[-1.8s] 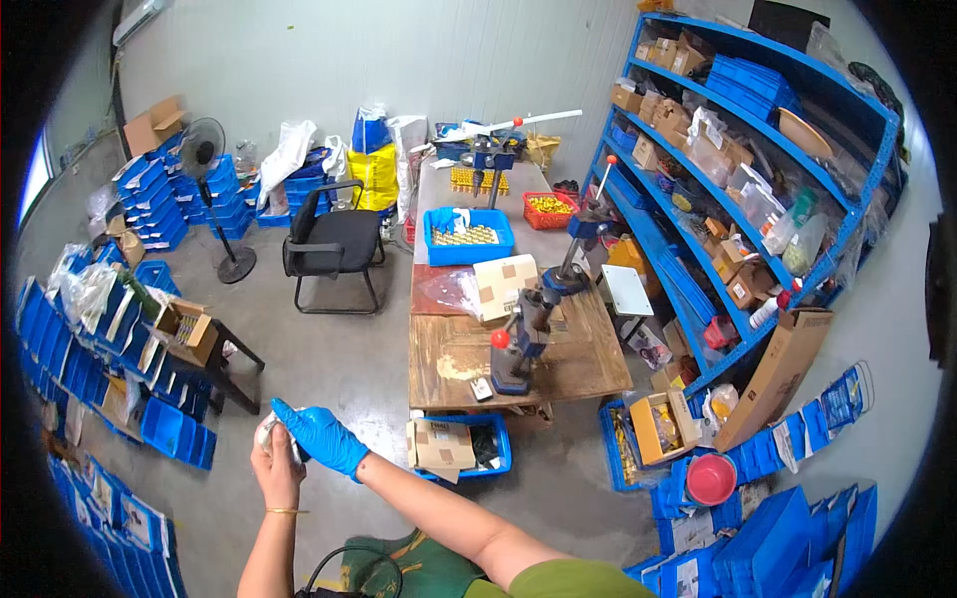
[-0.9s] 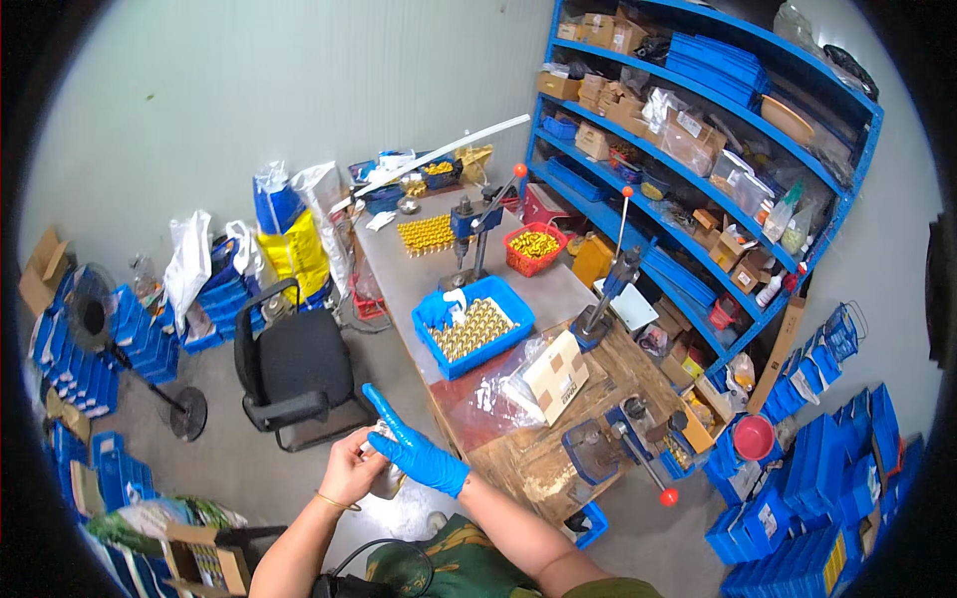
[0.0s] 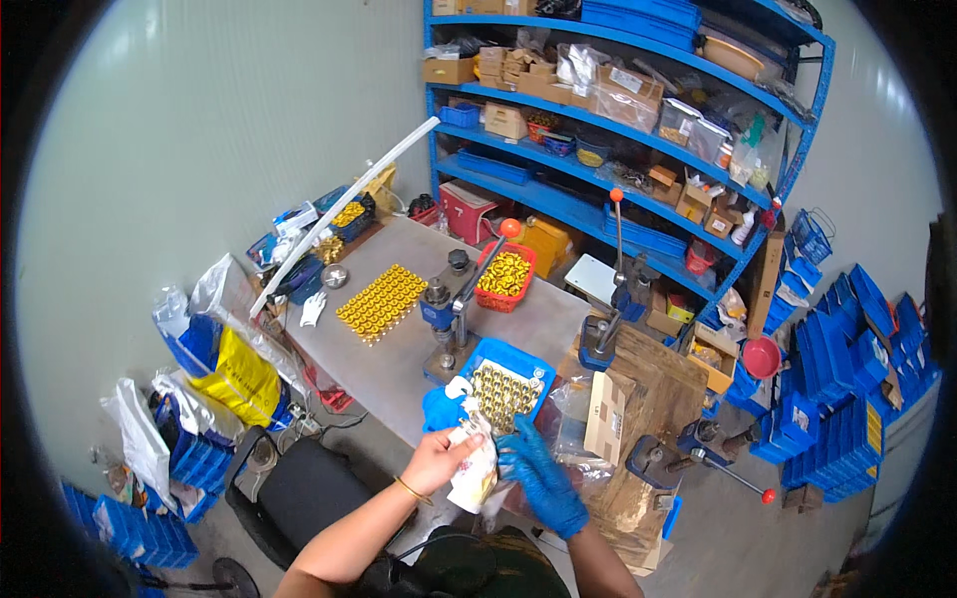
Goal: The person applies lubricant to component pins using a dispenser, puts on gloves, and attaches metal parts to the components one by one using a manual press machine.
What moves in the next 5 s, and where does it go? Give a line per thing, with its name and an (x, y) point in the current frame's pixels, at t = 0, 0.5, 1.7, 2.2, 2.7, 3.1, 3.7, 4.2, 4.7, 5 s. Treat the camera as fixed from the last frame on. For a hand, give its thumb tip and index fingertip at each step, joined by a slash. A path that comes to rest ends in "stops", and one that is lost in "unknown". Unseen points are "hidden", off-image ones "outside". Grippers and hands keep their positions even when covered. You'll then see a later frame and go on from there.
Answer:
stained white paper wrapper: (473, 463) (492, 423) (380, 315) (315, 290) (267, 297) (192, 284) hidden hidden hidden hidden
black armchair: (307, 493) (307, 493) hidden hidden hidden hidden hidden (266, 508) (262, 508) (291, 513)
left hand: (486, 443)/(485, 440) (487, 405)/(496, 404) (378, 311)/(388, 308) (315, 287)/(324, 286) (261, 291)/(265, 294) (197, 288)/(183, 295) (285, 338)/(290, 341) (267, 465)/(248, 454) (262, 449)/(263, 464) (284, 427)/(272, 433)
right hand: (511, 467)/(522, 422) (491, 423)/(487, 413) (377, 323)/(399, 292) (323, 276)/(332, 257) (279, 293)/(273, 280) (331, 321)/(333, 310) (432, 520)/(438, 522) (455, 573)/(461, 574) (451, 539)/(454, 540) (435, 545)/(438, 545)

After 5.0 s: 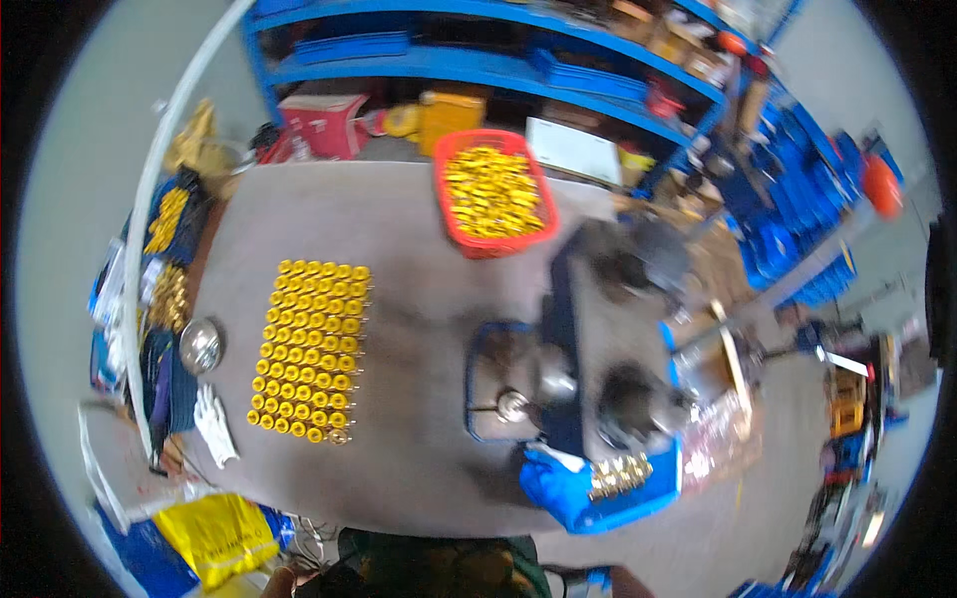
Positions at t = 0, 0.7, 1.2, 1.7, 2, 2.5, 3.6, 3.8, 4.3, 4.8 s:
red basket of yellow parts: (493, 191) (493, 191) (493, 191) (493, 191) (499, 190) (489, 213) (456, 284) stops
yellow and black component with pin: hidden hidden hidden hidden hidden hidden (474, 456) (502, 472) (461, 456) (456, 443)
black armchair: outside (565, 576) stops
left hand: (310, 557)/(304, 568) (416, 343)/(418, 323) (403, 525)/(405, 514) (352, 476)/(356, 465) (320, 486)/(320, 469) (313, 473)/(317, 463) (448, 470)/(442, 459) (477, 476)/(476, 470) (437, 453)/(442, 465) (436, 439)/(440, 450)
right hand: (571, 556)/(565, 549) (712, 517)/(715, 507) (702, 352)/(703, 338) (464, 453)/(458, 424) (471, 240)/(486, 223) (457, 264)/(465, 262) (494, 450)/(478, 431) (524, 477)/(517, 451) (672, 346)/(669, 332) (666, 360)/(671, 340)

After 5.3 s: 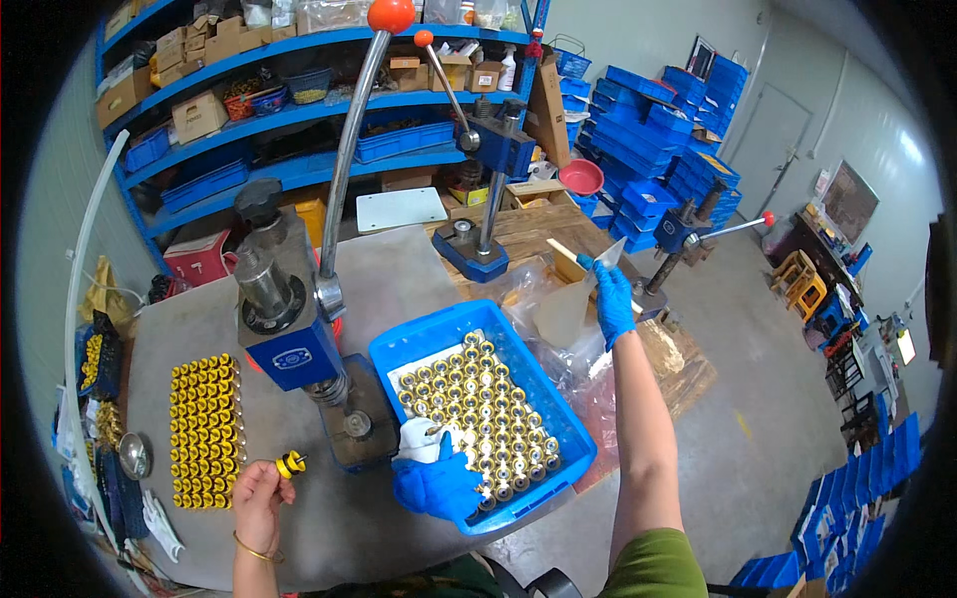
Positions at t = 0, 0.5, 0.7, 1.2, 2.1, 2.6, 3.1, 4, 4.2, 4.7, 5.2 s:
yellow and black component with pin: (292, 465) (316, 481) (310, 501) (308, 516) (292, 520) (297, 522) (298, 522) (300, 529) (296, 523) stops
clear piping bag of lubricant: (568, 308) (607, 397) (566, 483) outside (236, 579) stops
left hand: (266, 463)/(277, 475) (293, 480)/(304, 494) (289, 500)/(301, 509) (291, 521)/(302, 523) (281, 527)/(283, 519) (283, 523)/(293, 520) stops
right hand: (596, 263)/(584, 262) (686, 276)/(660, 279) (697, 334)/(664, 342) (394, 538)/(383, 542) (317, 542)/(332, 564) (318, 543)/(336, 563) (318, 544)/(333, 564) (325, 545)/(339, 565) (320, 546)/(335, 565) (315, 543)/(329, 562) (331, 544)/(338, 559)

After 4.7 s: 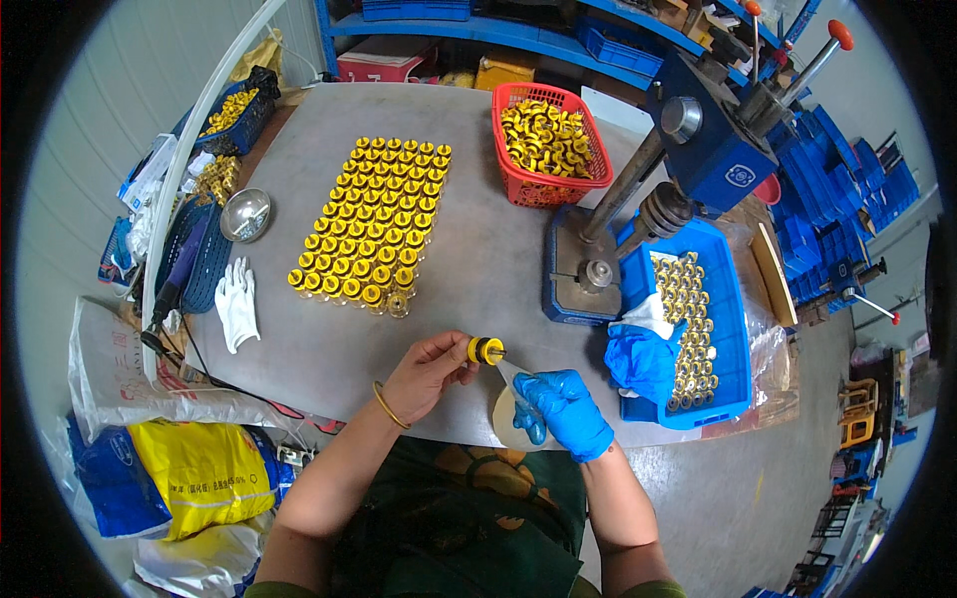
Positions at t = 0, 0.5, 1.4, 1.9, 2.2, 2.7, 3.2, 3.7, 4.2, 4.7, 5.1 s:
yellow and black component with pin: (486, 351) (480, 349) (531, 355) (487, 334) (494, 351) (496, 357) (491, 357) (467, 343) (388, 295) (394, 299) (398, 297)
left hand: (463, 341)/(478, 348) (460, 349)/(470, 346) (511, 377)/(503, 360) (470, 348)/(469, 338) (471, 355)/(473, 342) (473, 359)/(479, 352) (472, 350)/(481, 355) (444, 344)/(448, 341) (382, 292)/(376, 289) (391, 297)/(385, 296) (401, 303)/(396, 284)
right hand: (516, 381)/(511, 410) (535, 389)/(528, 409) (525, 370)/(519, 337) (542, 372)/(517, 375) (529, 376)/(517, 395) (525, 379)/(517, 399) (525, 379)/(516, 399) (532, 381)/(525, 405) (556, 372)/(537, 399) (555, 369)/(539, 399) (551, 389)/(538, 392)

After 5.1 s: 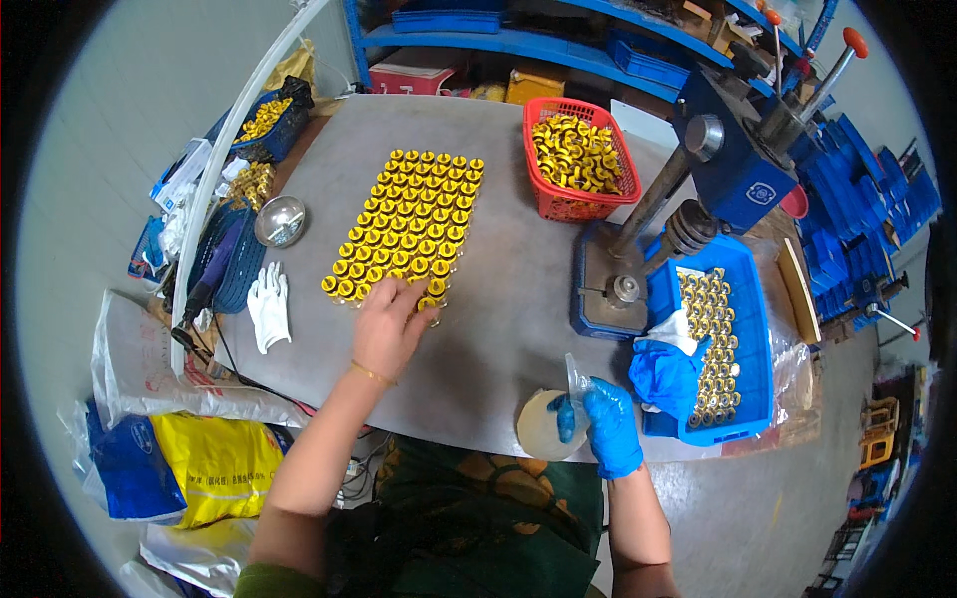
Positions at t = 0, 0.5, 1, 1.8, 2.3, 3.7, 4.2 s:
red basket of yellow parts: (579, 157) (579, 157) (579, 157) (579, 144) (468, 93) (329, 118) (329, 118)
clear piping bag of lubricant: (549, 420) (549, 411) (572, 167) (304, 114) stops
left hand: (431, 313)/(427, 294) (527, 429)/(532, 381) (474, 150)/(491, 160) (298, 332)/(287, 314) (324, 344)/(302, 318) (380, 305)/(361, 284) (520, 373)/(530, 365)
right hand: (573, 401)/(562, 404) (543, 455)/(574, 384) (579, 128)/(593, 126) (591, 191)/(598, 179) (474, 121)/(483, 114) (566, 174)/(478, 129) (607, 231)/(557, 192)

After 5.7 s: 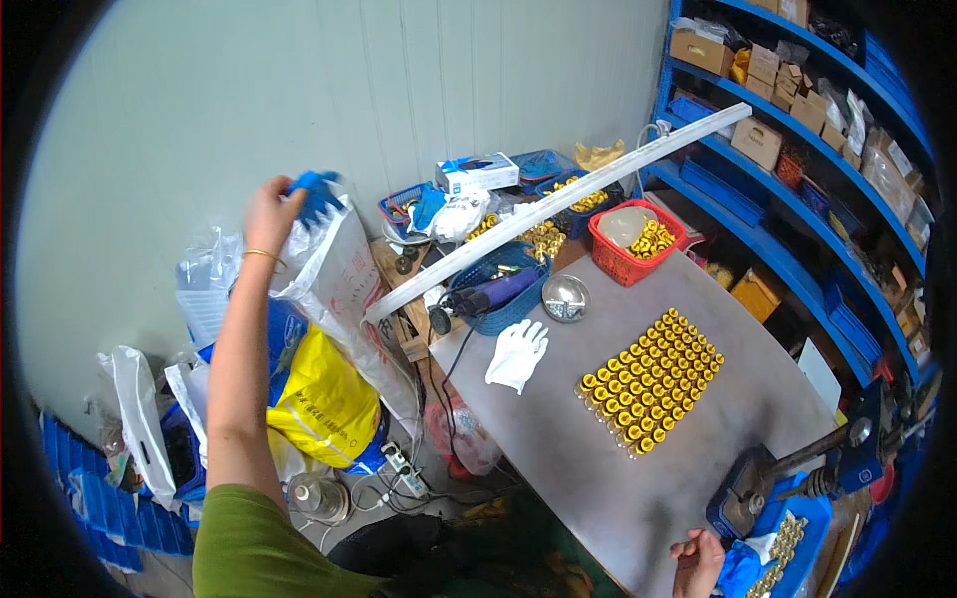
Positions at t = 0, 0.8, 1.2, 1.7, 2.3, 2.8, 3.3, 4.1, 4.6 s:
crumpled white tissue: hidden (433, 299) (404, 321) (550, 479) (607, 526) (642, 588) (623, 503) (498, 453) (566, 475)
left hand: (303, 194)/(295, 190) (432, 318)/(434, 312) (388, 319)/(390, 310) (554, 466)/(568, 459) (574, 478)/(581, 473) (558, 457)/(565, 455) (565, 453)/(571, 450) (525, 435)/(532, 433) (528, 437)/(534, 436)
right hand: (706, 534)/(693, 536) (661, 547)/(644, 549) (560, 501)/(574, 475) (565, 487)/(574, 468) (624, 550)/(636, 538) (619, 595)/(638, 576) (625, 533)/(634, 525) (525, 470)/(535, 449) (577, 492)/(576, 484)

